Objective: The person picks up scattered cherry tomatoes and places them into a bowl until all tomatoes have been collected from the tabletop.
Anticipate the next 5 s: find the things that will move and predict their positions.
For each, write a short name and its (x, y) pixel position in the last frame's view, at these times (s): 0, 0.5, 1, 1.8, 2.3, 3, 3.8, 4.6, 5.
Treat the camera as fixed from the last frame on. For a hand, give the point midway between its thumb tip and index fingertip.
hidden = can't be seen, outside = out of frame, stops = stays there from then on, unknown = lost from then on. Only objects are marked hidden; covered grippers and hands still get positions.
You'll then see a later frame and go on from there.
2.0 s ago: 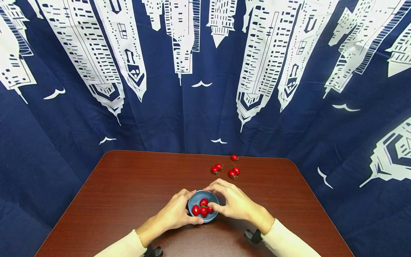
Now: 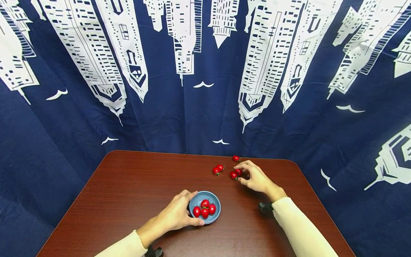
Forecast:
red cherry tomato: (238, 172) (238, 172) (239, 173) (242, 173) (241, 172) (230, 176) (217, 183) (205, 193) (203, 195)
right hand: (242, 174) (241, 173) (243, 174) (245, 173) (244, 172) (232, 176) (219, 185) (207, 196) (205, 196)

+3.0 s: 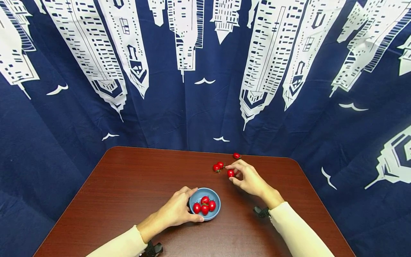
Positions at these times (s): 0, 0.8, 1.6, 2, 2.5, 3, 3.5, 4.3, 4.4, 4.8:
red cherry tomato: (231, 173) (217, 181) (205, 191) (204, 192) (198, 198) stops
right hand: (232, 173) (219, 183) (208, 193) (205, 194) (205, 192) (206, 191) (212, 189) (226, 180) (228, 179) (233, 176)

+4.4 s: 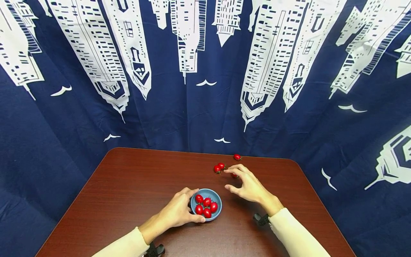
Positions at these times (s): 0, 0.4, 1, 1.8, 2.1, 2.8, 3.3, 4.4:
red cherry tomato: (234, 175) (234, 175) (234, 175) (235, 173) (236, 173) (237, 173) (234, 173) (213, 185)
right hand: (229, 180) (234, 177) (238, 174) (238, 174) (238, 174) (240, 173) (237, 174) (216, 186)

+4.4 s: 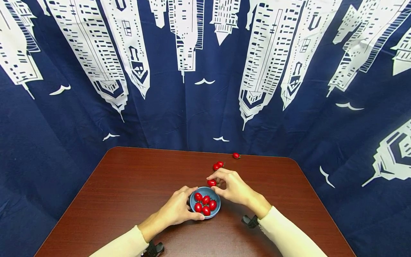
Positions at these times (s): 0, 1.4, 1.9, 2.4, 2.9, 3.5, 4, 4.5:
red cherry tomato: (212, 183) (204, 193) stops
right hand: (214, 184) (209, 186) (212, 179) (221, 172) (231, 163) (238, 157) (238, 159) (236, 162)

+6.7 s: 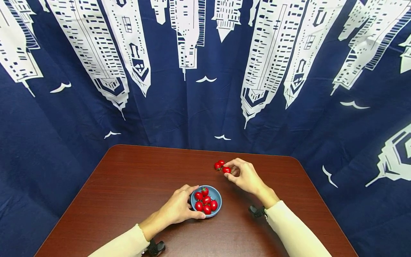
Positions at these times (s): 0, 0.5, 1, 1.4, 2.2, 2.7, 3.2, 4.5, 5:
red cherry tomato: (227, 170) (220, 177) (216, 184) (215, 186) (213, 195) stops
right hand: (229, 171) (222, 180) (218, 186) (217, 188) (216, 186) (219, 180) (224, 173) (226, 165) (227, 165)

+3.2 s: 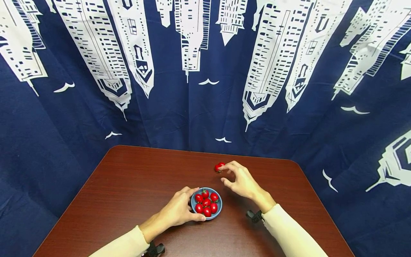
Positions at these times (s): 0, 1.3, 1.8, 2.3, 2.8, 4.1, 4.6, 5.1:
red cherry tomato: (222, 165) (222, 165) (223, 167) (226, 167) (227, 166) (229, 167) (222, 172) (216, 178)
right hand: (225, 175) (227, 167) (227, 167) (228, 168) (230, 167) (231, 167) (225, 173) (218, 180)

